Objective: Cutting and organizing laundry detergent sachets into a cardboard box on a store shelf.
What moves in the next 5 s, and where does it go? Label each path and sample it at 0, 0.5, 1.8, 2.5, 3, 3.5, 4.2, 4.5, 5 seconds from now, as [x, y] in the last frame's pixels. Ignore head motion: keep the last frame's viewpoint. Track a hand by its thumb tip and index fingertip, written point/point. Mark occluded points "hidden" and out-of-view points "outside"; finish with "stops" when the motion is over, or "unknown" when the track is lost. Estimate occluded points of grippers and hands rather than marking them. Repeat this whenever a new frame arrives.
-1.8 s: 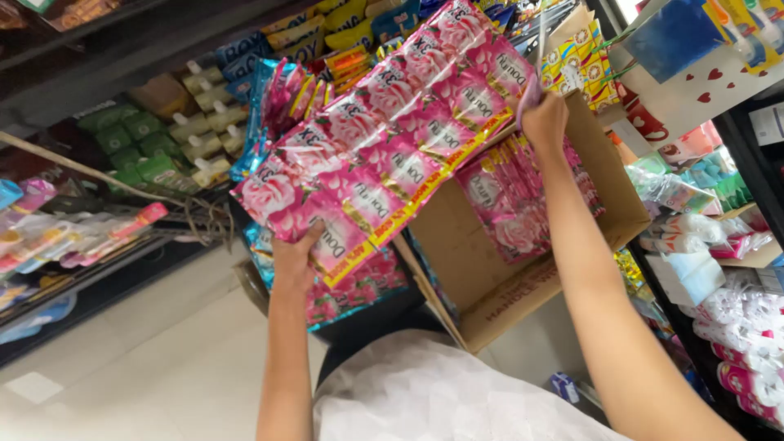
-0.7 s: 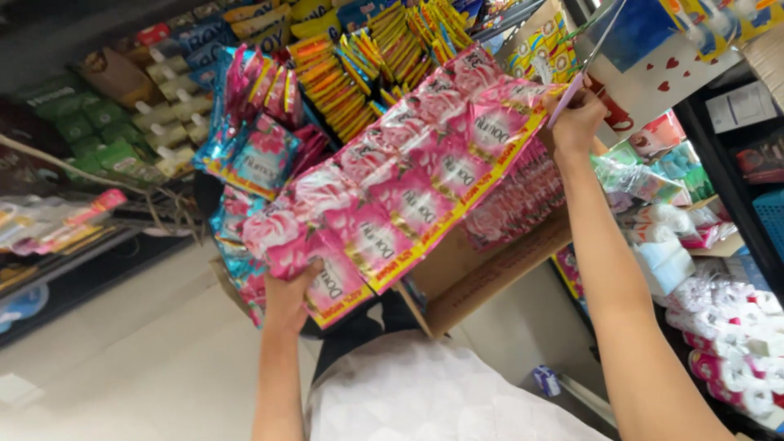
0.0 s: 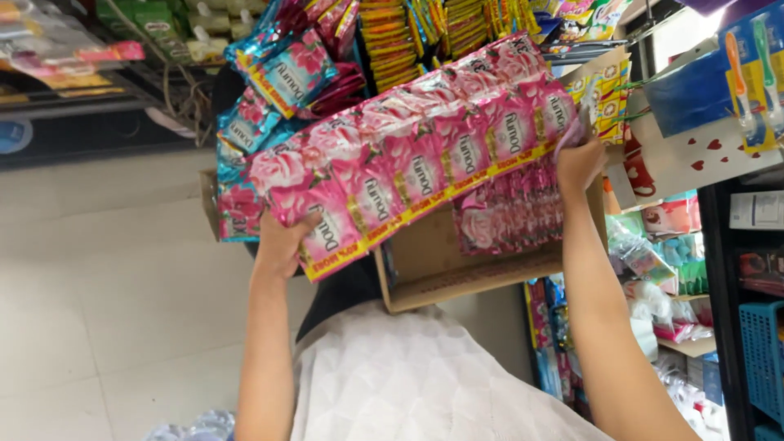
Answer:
pink Downy sachet strip: [414, 149] [391, 144] [386, 148] [388, 148] [387, 147] [390, 146] [382, 146] stops
lilac-handled scissors: [572, 129] [405, 224] [359, 246] [365, 248] [364, 247] [371, 247] [367, 244] stops
left hand: [321, 218]/[307, 191] [307, 227]/[293, 199] [313, 259]/[299, 224] [322, 259]/[306, 225] [321, 256]/[306, 225] [305, 241]/[293, 217] [314, 227]/[291, 202] stops
right hand: [572, 130]/[581, 142] [406, 244]/[407, 241] [372, 265]/[360, 268] [365, 267]/[366, 272] [365, 266]/[366, 269] [374, 273]/[368, 262] [365, 263]/[358, 255] stops

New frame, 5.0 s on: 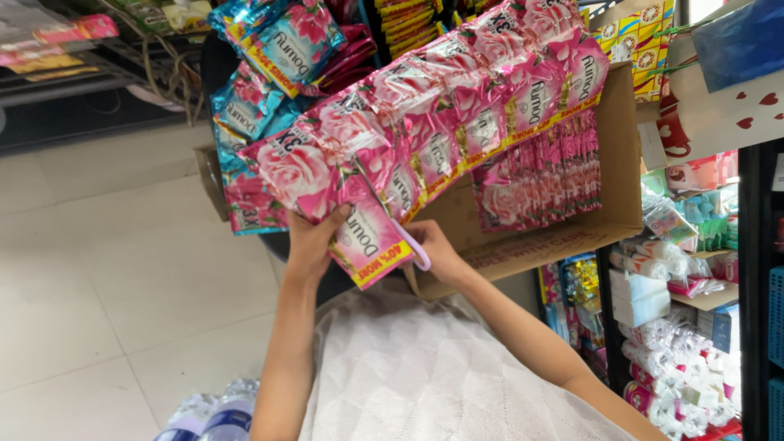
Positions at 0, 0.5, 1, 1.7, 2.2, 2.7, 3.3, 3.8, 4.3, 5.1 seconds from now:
lilac-handled scissors: [393, 223] [391, 216] stops
left hand: [349, 208]/[326, 180] [350, 210]/[331, 184] [352, 214]/[328, 185] [350, 213]/[331, 186] [355, 218]/[335, 188] [354, 219]/[333, 187] [335, 196]/[319, 174] [341, 196]/[319, 173] stops
right hand: [394, 250]/[387, 240] [392, 237]/[388, 233] [390, 240]/[384, 232] [387, 241]/[382, 229] [392, 229]/[388, 218] [393, 230]/[392, 218] [392, 233]/[386, 228] [394, 233]/[390, 229] [396, 236]/[390, 216] [391, 238]/[383, 229]

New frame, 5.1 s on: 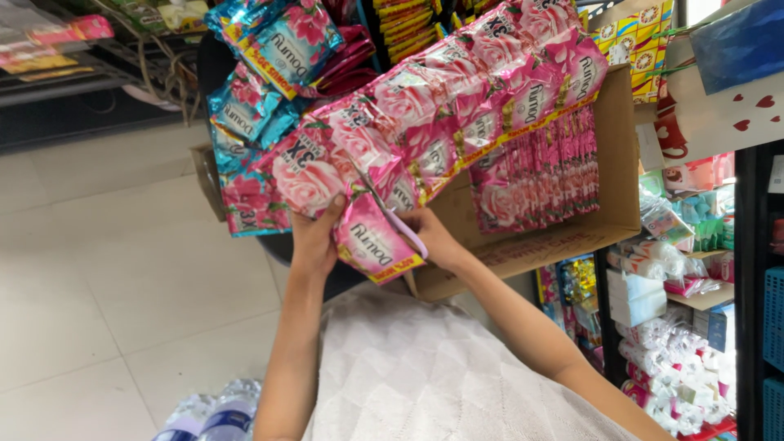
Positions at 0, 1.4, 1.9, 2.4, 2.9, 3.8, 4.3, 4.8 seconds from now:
lilac-handled scissors: [387, 212] [384, 206] [383, 200] [384, 200] [383, 200] [386, 196] stops
left hand: [342, 199]/[321, 175] [346, 201]/[326, 177] [346, 203]/[328, 180] [350, 206]/[332, 183] [350, 208]/[332, 185] [340, 201]/[338, 187] stops
right hand: [391, 238]/[382, 229] [388, 229]/[381, 224] [387, 224]/[382, 217] [389, 224]/[385, 219] [390, 225]/[383, 221] [393, 217]/[393, 208] [390, 222]/[384, 218] [391, 219]/[390, 216]

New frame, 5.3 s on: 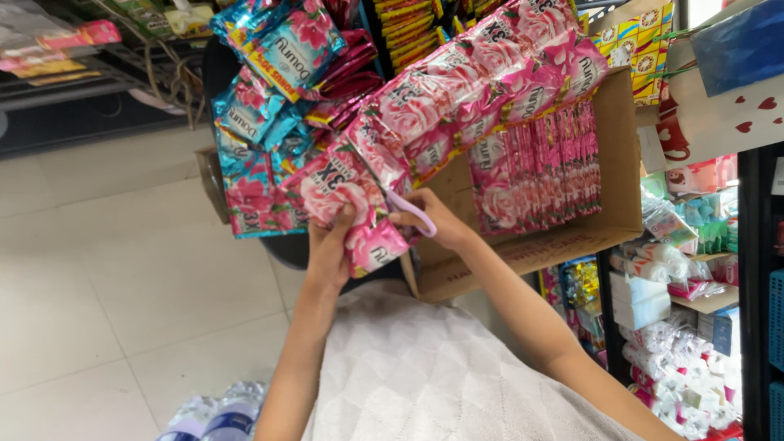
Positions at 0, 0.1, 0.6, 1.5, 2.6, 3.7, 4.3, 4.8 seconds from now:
pink Downy sachet strip: [443, 116] [443, 116] [443, 115] [445, 114] [446, 112] [453, 106] [458, 103] [483, 99]
lilac-handled scissors: [393, 197] [393, 197] [392, 197] [389, 192] [385, 191] [384, 184] [382, 182] [404, 171]
right hand: [390, 218]/[391, 216] [390, 219]/[389, 215] [389, 218]/[390, 220] [390, 213]/[389, 216] [389, 214]/[400, 218] [386, 208]/[388, 209] [384, 208]/[391, 211] [393, 199]/[399, 191]

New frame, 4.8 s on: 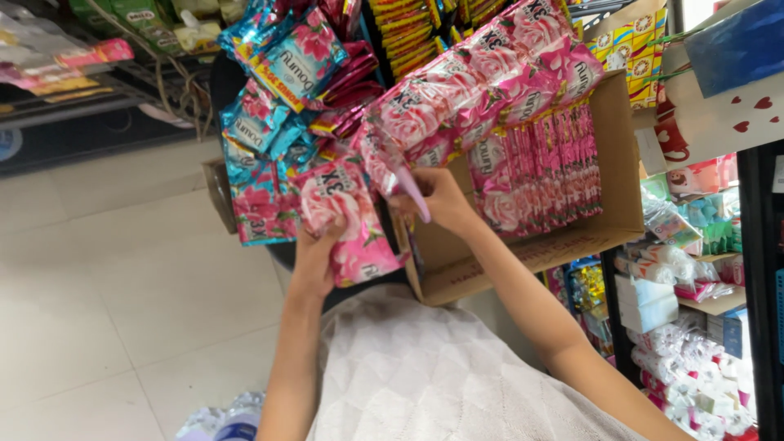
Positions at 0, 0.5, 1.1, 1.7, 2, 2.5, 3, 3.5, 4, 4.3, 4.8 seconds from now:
pink Downy sachet strip: [475, 93] [475, 93] [475, 93] [475, 93] [475, 93] [475, 93] [475, 93] [464, 99] [466, 96] [454, 100] [456, 108]
lilac-handled scissors: [403, 176] [508, 182] [618, 203] [549, 205] [514, 186] [554, 173] [578, 157] [560, 153] [479, 184] [451, 204] [451, 238]
single pink Downy sachet: [345, 220] [462, 239] [544, 194] [523, 196] [514, 208] [528, 195] [522, 189] [518, 204] stops
left hand: [342, 219]/[338, 202] [430, 276]/[435, 256] [495, 155]/[495, 158] [506, 157]/[505, 153] [510, 171]/[514, 153] [523, 171]/[492, 146] [511, 163]/[480, 143] [396, 170]/[369, 164] [361, 135]/[360, 118] [334, 103]/[331, 86] [364, 178]/[365, 170]
right hand: [393, 203]/[399, 196] [483, 213]/[491, 190] [585, 220]/[600, 226] [544, 227]/[560, 227] [521, 204]/[528, 199] [541, 197]/[545, 190] [563, 175]/[565, 174] [549, 171]/[547, 171] [474, 209]/[472, 201] [453, 228]/[446, 226] [471, 261]/[450, 265]

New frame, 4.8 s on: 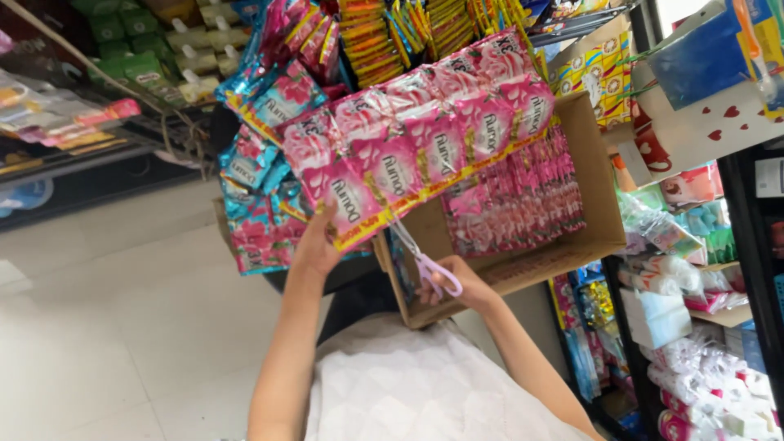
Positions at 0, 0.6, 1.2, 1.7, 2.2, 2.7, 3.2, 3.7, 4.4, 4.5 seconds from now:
pink Downy sachet strip: [416, 137] [415, 144] [419, 152] [422, 152] stops
lilac-handled scissors: [420, 258] [416, 255] [402, 250] [402, 252] stops
left hand: [337, 207]/[338, 199] [352, 227]/[341, 200] [355, 231]/[345, 206] [357, 230]/[346, 204] [362, 237]/[351, 211] [363, 238]/[353, 214] [366, 241]/[353, 215] stops
right hand: [437, 279]/[424, 284] [438, 270]/[416, 282] [410, 268]/[403, 272] [412, 268]/[401, 271] [412, 278]/[408, 280] [409, 282]/[409, 284] [427, 270]/[399, 276] [425, 268]/[399, 278] [408, 278]/[403, 284] [408, 277]/[403, 283]

